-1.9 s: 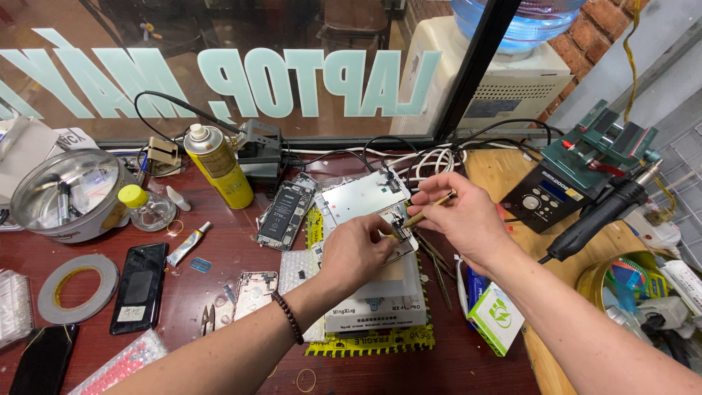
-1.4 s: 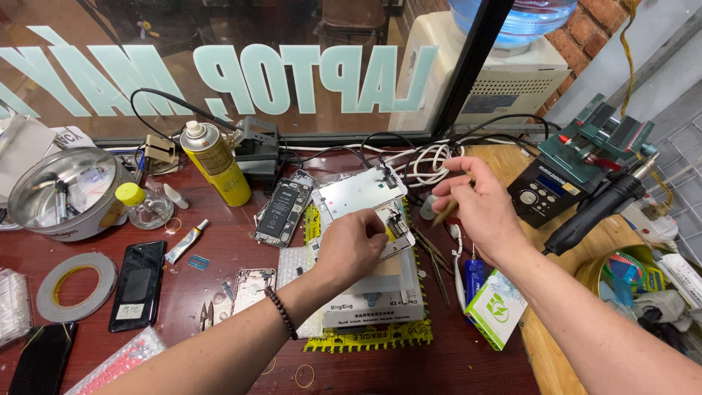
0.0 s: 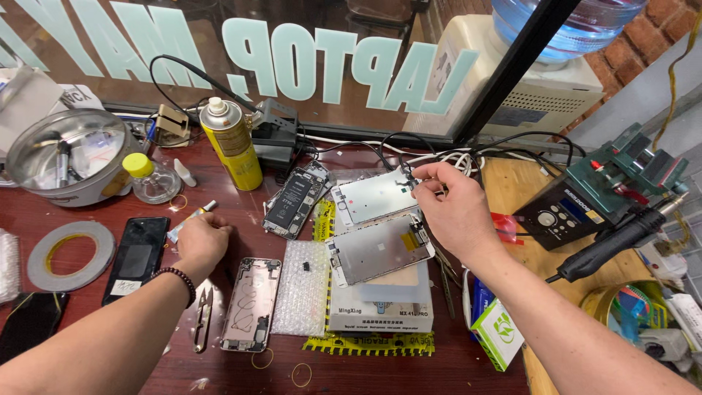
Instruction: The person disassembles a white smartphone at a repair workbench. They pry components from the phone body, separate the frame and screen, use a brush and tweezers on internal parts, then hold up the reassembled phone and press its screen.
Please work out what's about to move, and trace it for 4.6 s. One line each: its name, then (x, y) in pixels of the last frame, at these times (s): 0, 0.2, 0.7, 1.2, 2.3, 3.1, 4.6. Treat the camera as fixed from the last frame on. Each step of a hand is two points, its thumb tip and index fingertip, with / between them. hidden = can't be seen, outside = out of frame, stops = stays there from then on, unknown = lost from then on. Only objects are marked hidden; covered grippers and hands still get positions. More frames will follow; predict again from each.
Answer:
gold precision screwdriver: (437, 194) (441, 186) (447, 174) (440, 204) (463, 215) (444, 207) (451, 204)
white phone screen with grey backing and yellow tape: (380, 249) (380, 249) (380, 249) (380, 249) (390, 248) stops
left hand: (228, 229)/(223, 228) (229, 225)/(225, 224) (227, 222)/(223, 218) (323, 179)/(322, 179) (415, 261)/(412, 239) (414, 258)/(416, 237) (411, 234)/(400, 226)
right hand: (418, 190)/(416, 176) (420, 185)/(417, 173) (426, 176)/(431, 155) (468, 160)/(447, 166) (464, 203)/(464, 192) (431, 208)/(439, 193) (451, 198)/(452, 179)

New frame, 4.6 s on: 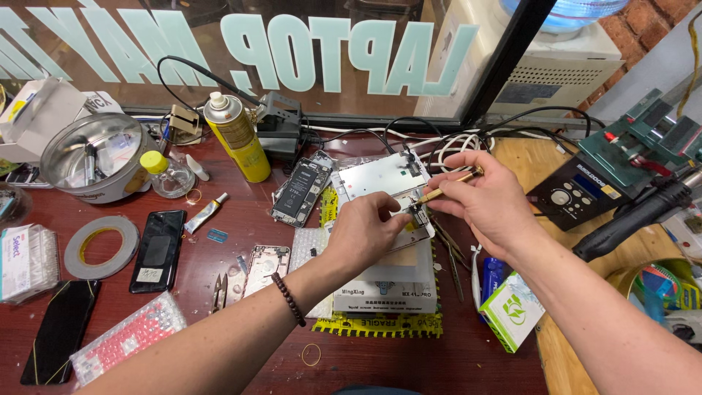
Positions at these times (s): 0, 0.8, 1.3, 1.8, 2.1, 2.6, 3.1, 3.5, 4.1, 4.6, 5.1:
gold precision screwdriver: (444, 188) (354, 164) (359, 161) (373, 157) (440, 161) (464, 199) (459, 202) (454, 204) (446, 206) (432, 210) (430, 204)
white phone screen with grey backing and yellow tape: (389, 230) (364, 223) (364, 223) (364, 223) (364, 223) (388, 232) stops
left hand: (406, 218)/(396, 212) (237, 210)/(233, 209) (236, 209)/(235, 209) (234, 209)/(234, 207) (280, 179)/(281, 176) (405, 223)/(406, 217) (409, 233)/(410, 212) (413, 233)/(422, 212) (412, 235)/(423, 214) (417, 236)/(420, 215) (415, 235)/(418, 216)
right hand: (443, 182)/(445, 163) (347, 156)/(352, 142) (352, 152)/(358, 139) (368, 149)/(374, 134) (439, 154)/(442, 131) (460, 190)/(464, 174) (450, 199)/(439, 191) (462, 174)/(455, 180) (455, 175)/(448, 182) (429, 198)/(432, 187) (428, 201)/(421, 190)

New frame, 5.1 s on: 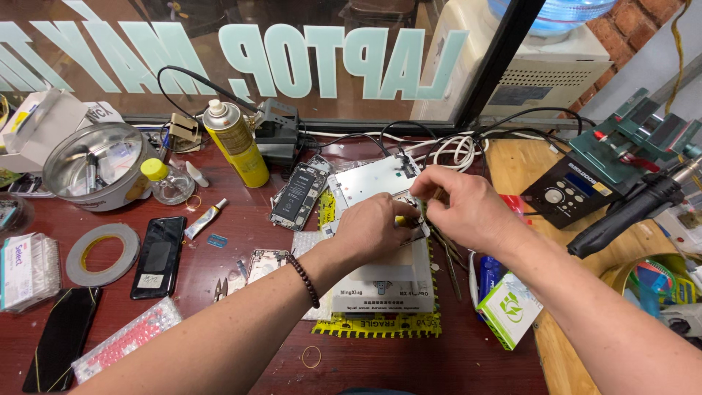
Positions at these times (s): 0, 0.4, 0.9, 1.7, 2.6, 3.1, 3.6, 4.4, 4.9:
gold precision screwdriver: (426, 204) (429, 202) (431, 198) (439, 204) (445, 186) (391, 176) (388, 168) (409, 163) (455, 183)
white phone screen with grey backing and yellow tape: (385, 234) (384, 234) (385, 233) (385, 234) (385, 234) (372, 228) stops
left hand: (413, 235)/(415, 216) (398, 231)/(418, 214) (396, 231)/(419, 214) (397, 230)/(419, 216) (401, 211)/(399, 213) (244, 215)/(240, 216) (239, 218)/(238, 217) (233, 219)/(236, 216) (228, 219)/(225, 213)
right hand: (424, 201)/(417, 191) (429, 197)/(421, 190) (428, 194)/(419, 189) (446, 201)/(431, 189) (441, 182)/(442, 160) (388, 171)/(390, 147) (384, 165)/(384, 142) (409, 150)/(411, 132) (463, 153)/(466, 132)

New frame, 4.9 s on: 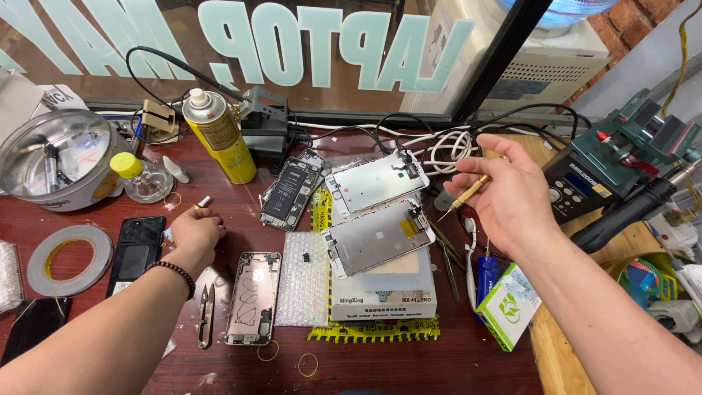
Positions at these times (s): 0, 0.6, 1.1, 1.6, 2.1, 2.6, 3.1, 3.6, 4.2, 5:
gold precision screwdriver: (469, 192) (474, 193) (451, 197) (450, 213) (454, 212) (447, 206) (454, 207) (455, 207) (453, 213) (451, 214)
left hand: (217, 220)/(213, 213) (204, 215)/(202, 210) (350, 186)/(355, 181) (392, 217)/(407, 210) (399, 231)/(420, 221) (396, 227)/(405, 215) (409, 219)/(411, 213) (407, 214)/(410, 208) (421, 214)/(419, 224) (415, 214)/(416, 208)
right hand: (480, 161)/(483, 138) (481, 168)/(481, 145) (443, 206)/(435, 188) (437, 219)/(432, 203) (437, 225)/(429, 201) (434, 222)/(432, 202) (437, 221)/(434, 204) (436, 223)/(434, 208) (434, 223)/(431, 212) (429, 228)/(432, 206)

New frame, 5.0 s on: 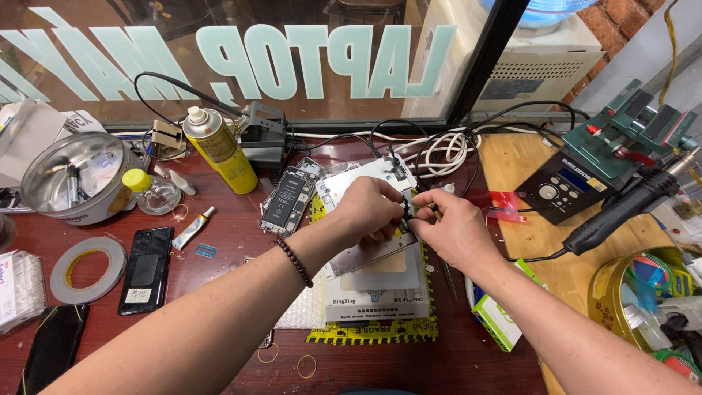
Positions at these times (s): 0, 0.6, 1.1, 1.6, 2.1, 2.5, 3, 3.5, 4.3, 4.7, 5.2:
gold precision screwdriver: (434, 210) (463, 230) (436, 219) (472, 229) (449, 278) hidden hidden hidden hidden hidden hidden
white phone screen with grey backing and yellow tape: (370, 238) (371, 240) (370, 238) (368, 237) (370, 237) (367, 234) (375, 240) (372, 237) (370, 226) stops
metal tweezers: hidden hidden hidden hidden hidden (437, 248) (444, 222) (457, 210) (456, 187) (456, 179) (454, 188)
left hand: (399, 210)/(400, 205) (390, 206)/(394, 201) (393, 222)/(404, 212) (362, 189)/(367, 185) (378, 211)/(381, 210) (387, 217)/(390, 211) (413, 232)/(416, 220) (401, 224)/(405, 213) (392, 211)/(401, 202) stops
right hand: (413, 224)/(416, 203) (453, 210)/(453, 193) (413, 229)/(420, 220) (459, 187)/(449, 195) (438, 259)/(442, 257) (444, 263)/(447, 248) (453, 239)/(445, 226) (449, 218)/(446, 216) (437, 200)/(445, 182) (436, 188)/(432, 178) (446, 205)/(448, 206)

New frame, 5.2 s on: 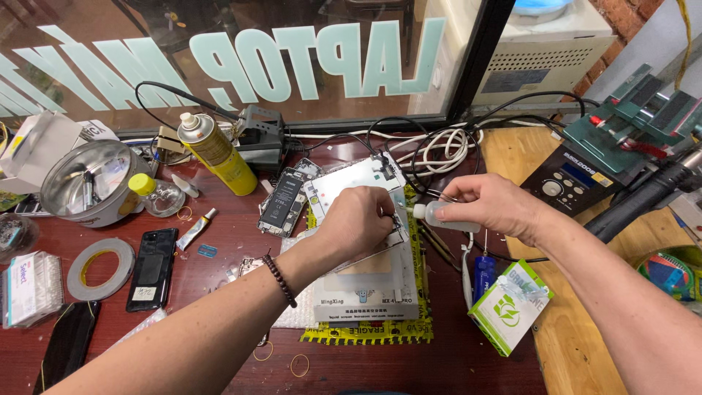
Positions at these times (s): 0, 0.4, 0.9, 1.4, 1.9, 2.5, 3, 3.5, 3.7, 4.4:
white phone screen with grey backing and yellow tape: (362, 234) (360, 233) (360, 232) (359, 232) (356, 228) (348, 225) (350, 234) stops
metal tweezers: (448, 197) (441, 199) (441, 197) (443, 177) (459, 181) (452, 189) (476, 207) (416, 228) (409, 226) (402, 219)
small translucent plastic dropper bottle: (448, 215) (444, 219) (443, 218) (445, 200) (445, 183) (436, 191) (432, 195) stops
right hand: (439, 215)/(442, 216) (433, 218)/(442, 220) (432, 218)/(443, 220) (444, 194)/(437, 200) (438, 193)/(446, 177) (436, 199)/(448, 184) (466, 197)/(462, 185) (409, 236)/(408, 214) (406, 236)/(404, 216) (404, 228)/(401, 214)

